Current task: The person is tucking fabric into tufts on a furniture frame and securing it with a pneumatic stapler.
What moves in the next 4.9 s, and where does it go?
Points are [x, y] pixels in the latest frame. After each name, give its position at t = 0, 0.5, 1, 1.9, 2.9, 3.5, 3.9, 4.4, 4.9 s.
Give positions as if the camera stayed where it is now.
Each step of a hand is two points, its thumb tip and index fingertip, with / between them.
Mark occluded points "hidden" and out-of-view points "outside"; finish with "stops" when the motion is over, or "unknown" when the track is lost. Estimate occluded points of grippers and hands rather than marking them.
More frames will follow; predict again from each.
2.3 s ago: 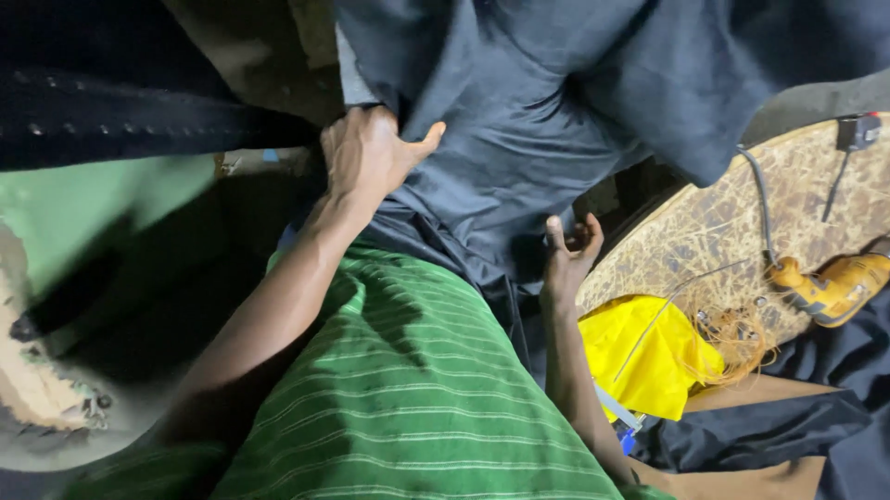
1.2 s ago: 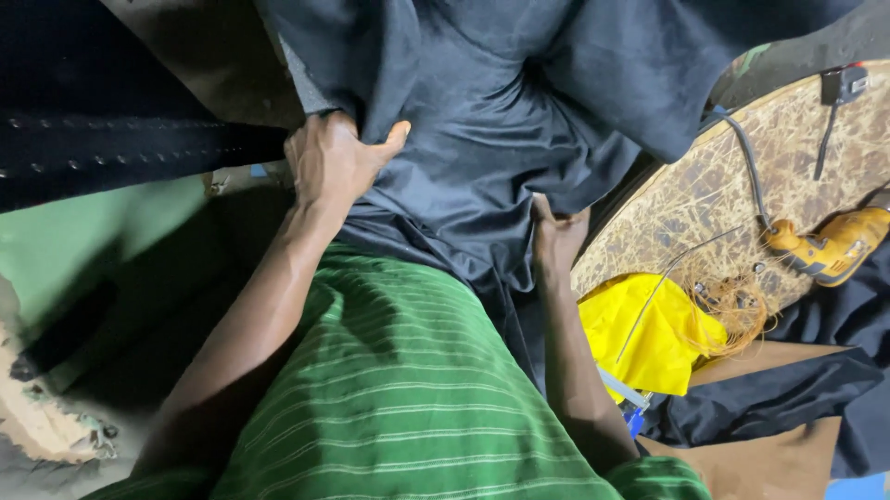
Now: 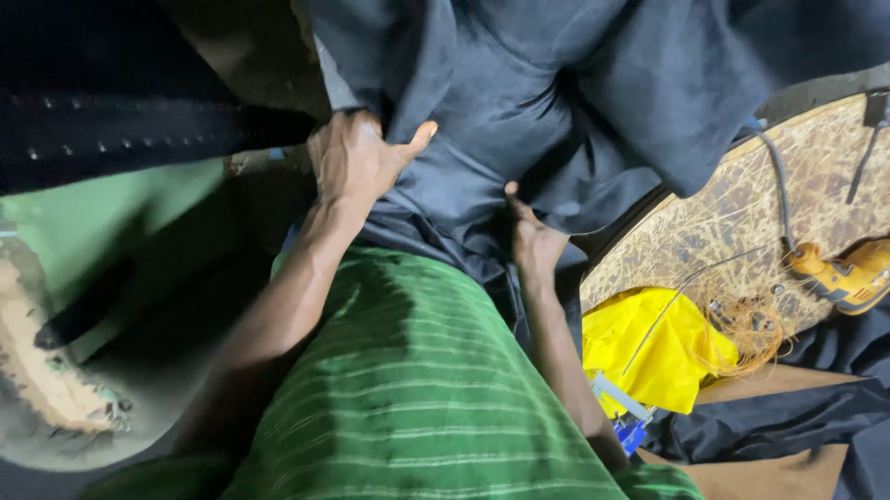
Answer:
padded panel covered in dark grey tufted fabric: [542, 104] [545, 102] [551, 110] [538, 105] [546, 62] [561, 41] [562, 50] [565, 64] [557, 65]
right hand: [509, 185]/[541, 182] [507, 196]/[525, 200] [513, 199]/[528, 194] [536, 209]/[540, 154] [597, 227]/[647, 232] [528, 98]/[522, 112] [527, 104]/[530, 115] [498, 125]/[557, 83] [550, 124]/[537, 108]

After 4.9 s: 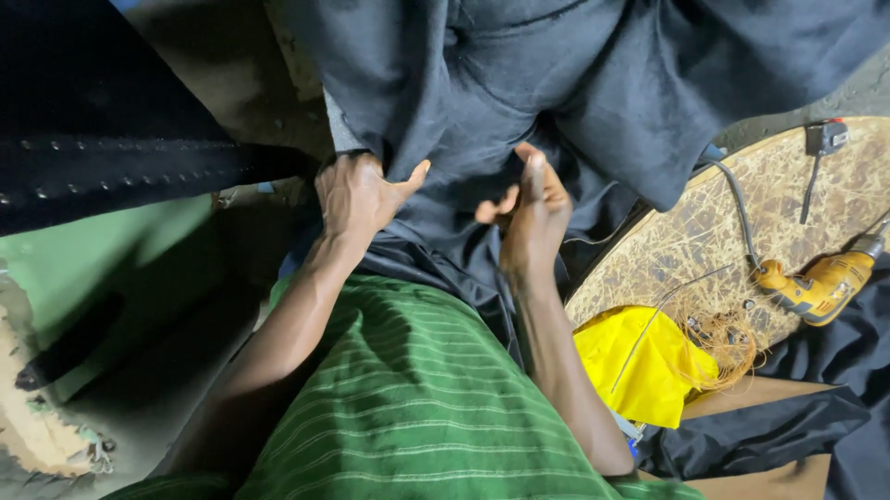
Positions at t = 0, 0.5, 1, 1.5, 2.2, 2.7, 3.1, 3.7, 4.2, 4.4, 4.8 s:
padded panel covered in dark grey tufted fabric: [535, 111] [547, 99] [563, 62] [562, 52] [545, 97] outside [515, 18] [531, 30] [537, 53] [535, 61] [548, 78]
right hand: [532, 162]/[520, 147] [529, 131]/[527, 143] [506, 152]/[531, 122] [435, 180]/[510, 144] [514, 167]/[514, 152] [510, 149]/[509, 152] [537, 146]/[519, 150] [528, 134]/[525, 133] [522, 151]/[535, 151] [501, 142]/[533, 124] [427, 198]/[445, 159]

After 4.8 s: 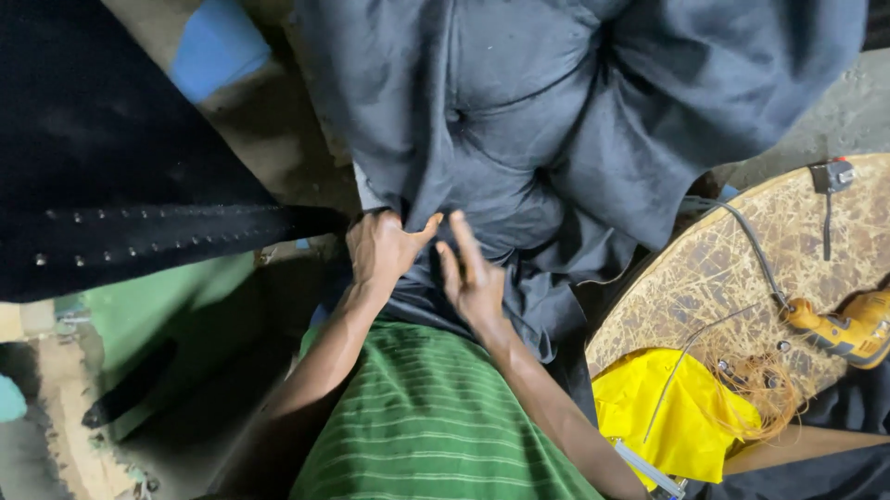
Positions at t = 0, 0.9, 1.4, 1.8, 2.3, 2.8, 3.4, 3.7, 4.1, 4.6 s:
padded panel covered in dark grey tufted fabric: [542, 139] [560, 127] [561, 118] [549, 145] [532, 160] [527, 166] [519, 167] [510, 177] stops
left hand: [436, 213]/[396, 232] [484, 282]/[468, 273] [492, 272]/[466, 260] [399, 241]/[382, 199] [450, 221]/[349, 163] [441, 211]/[348, 168] [437, 207]/[341, 172] [443, 208]/[346, 172] [436, 209]/[343, 170] [429, 213]/[345, 169]
right hand: [442, 245]/[455, 210] [441, 274]/[439, 253] [441, 281]/[450, 274] [438, 292]/[441, 239] [432, 285]/[440, 251] [431, 281]/[434, 234] [432, 272]/[432, 226] [516, 270]/[512, 254] [504, 279]/[519, 243] [495, 281]/[513, 246]

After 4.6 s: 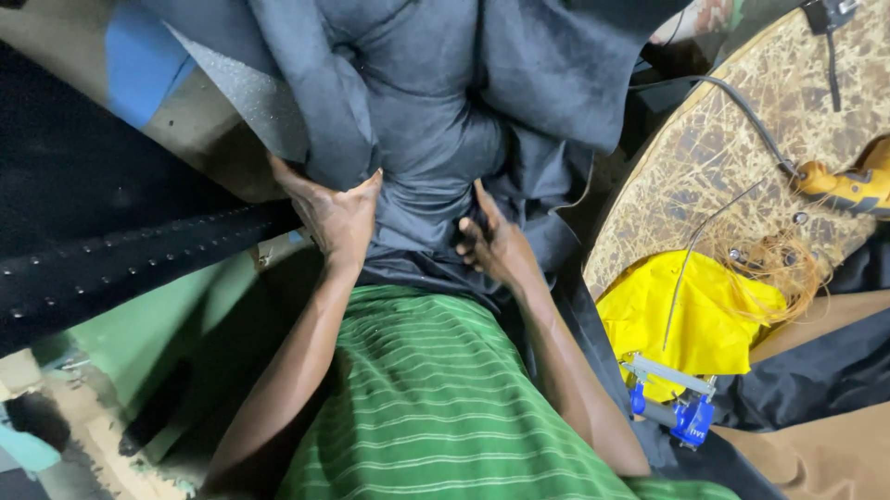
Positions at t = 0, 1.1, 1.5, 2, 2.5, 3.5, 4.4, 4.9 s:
padded panel covered in dark grey tufted fabric: [452, 104] [426, 92] [453, 71] [471, 91] [474, 105] [469, 98] [477, 50] outside
long metal upholstery needle: [688, 251] [709, 224] [637, 228] [525, 234] [475, 268] [412, 225] [413, 184] [552, 265]
left hand: [375, 172]/[265, 148] [371, 165]/[276, 162] [379, 179]/[282, 151] [377, 172]/[265, 147] [375, 173]/[267, 148] [375, 171]/[272, 147] [370, 171]/[262, 137] [365, 190]/[260, 140]
right hand: [462, 225]/[475, 183] [704, 231]/[698, 233] [721, 238]/[724, 238] [537, 264]/[532, 265] [488, 309]/[489, 315] [410, 238]/[422, 257] [413, 190]/[398, 189] [409, 220]/[405, 206]

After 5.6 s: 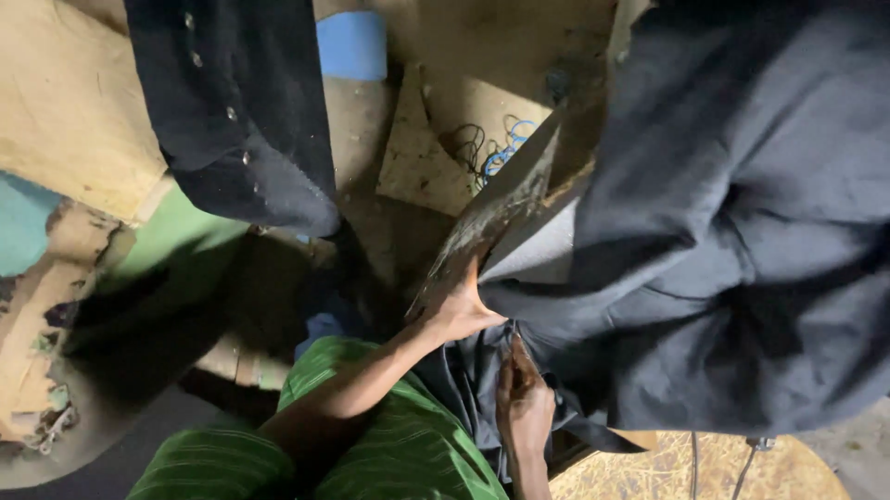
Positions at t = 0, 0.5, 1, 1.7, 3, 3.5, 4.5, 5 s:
padded panel covered in dark grey tufted fabric: [709, 250] [681, 251] [670, 299] [640, 322] [641, 317] [627, 320] [627, 324] [611, 319]
long metal upholstery needle: [516, 340] [512, 340] [508, 339] [553, 490] [516, 333] [523, 334] [531, 333] [584, 448]
left hand: [503, 317]/[481, 243] [499, 317]/[478, 241] [514, 312]/[496, 238] [516, 312]/[496, 243] [522, 317]/[492, 242] [516, 316]/[485, 244] [514, 314]/[484, 246] [504, 313]/[480, 251]
right hand: [510, 362]/[516, 337] [513, 352]/[514, 337] [508, 346]/[515, 331] [512, 347]/[513, 330] [521, 342]/[510, 329] [521, 342]/[508, 336] [532, 340]/[524, 330] [525, 347]/[523, 345]

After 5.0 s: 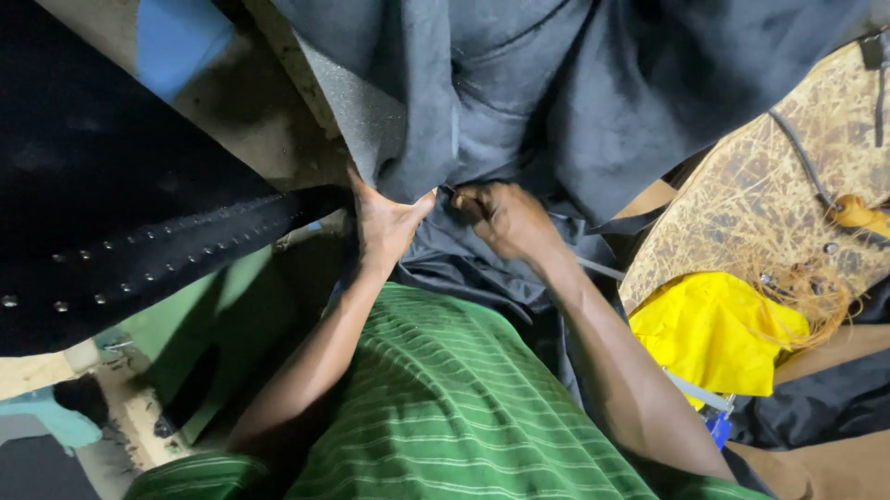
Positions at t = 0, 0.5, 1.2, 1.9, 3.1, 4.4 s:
padded panel covered in dark grey tufted fabric: [542, 104] [546, 93] [550, 80] [531, 85] [548, 89] [553, 106]
long metal upholstery needle: [584, 262] [569, 302] [541, 293] [558, 307] [518, 291] [525, 340]
left hand: [429, 194]/[359, 157] [426, 193]/[346, 148] [487, 264]/[460, 216] [505, 272]/[470, 228] [442, 254]/[411, 208] [444, 215]/[442, 208]
right hand: [461, 214]/[464, 212] [444, 207]/[446, 216] [499, 216]/[492, 229] [498, 220]/[486, 235] [468, 225]/[480, 228] [470, 223]/[462, 208]

